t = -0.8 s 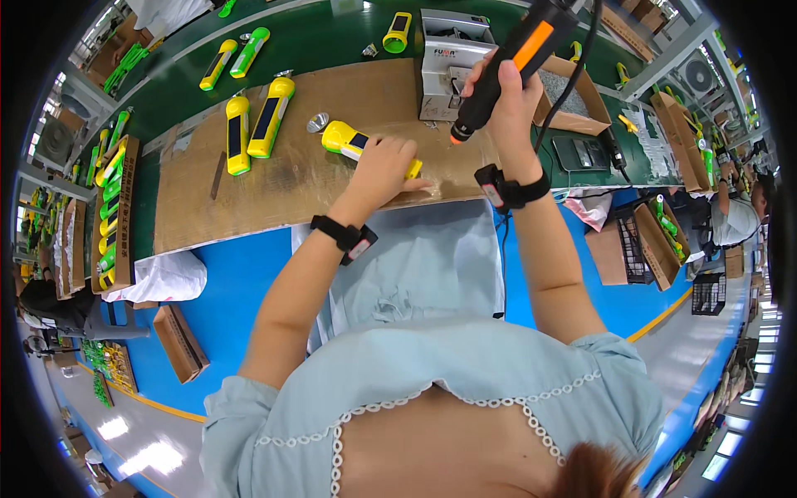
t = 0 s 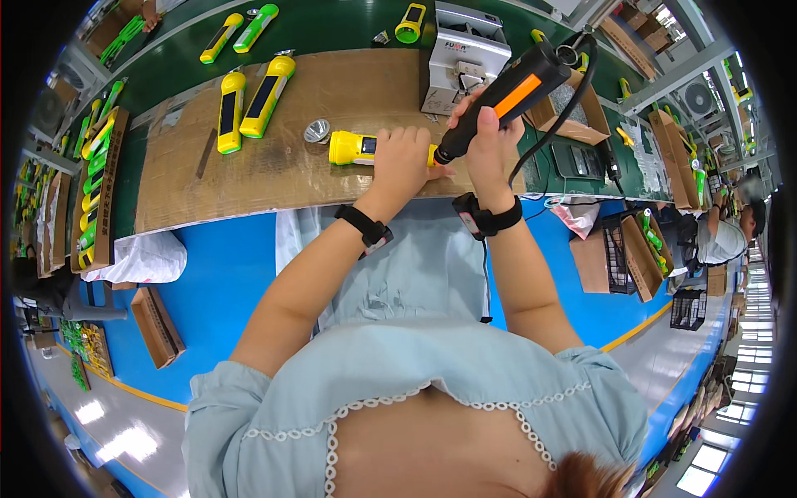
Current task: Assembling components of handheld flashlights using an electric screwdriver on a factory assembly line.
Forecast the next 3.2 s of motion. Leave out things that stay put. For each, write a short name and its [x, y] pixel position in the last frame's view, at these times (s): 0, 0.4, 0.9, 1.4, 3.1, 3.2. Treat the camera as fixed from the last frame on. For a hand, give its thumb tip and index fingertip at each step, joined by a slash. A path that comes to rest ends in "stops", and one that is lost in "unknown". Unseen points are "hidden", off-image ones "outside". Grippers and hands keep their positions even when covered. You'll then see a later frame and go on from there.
black and orange electric screwdriver: [501, 100] [496, 98] [545, 30] [523, 21] [478, 79] [480, 79]
yellow flashlight with dangling reflector: [380, 151] [380, 147] [379, 166] stops
left hand: [448, 174]/[423, 147] [432, 172]/[428, 145] stops
right hand: [478, 107]/[478, 92] [472, 101]/[471, 92] [519, 19]/[528, 26] [501, 12]/[507, 20] [449, 86]/[451, 89] [456, 84]/[457, 86]

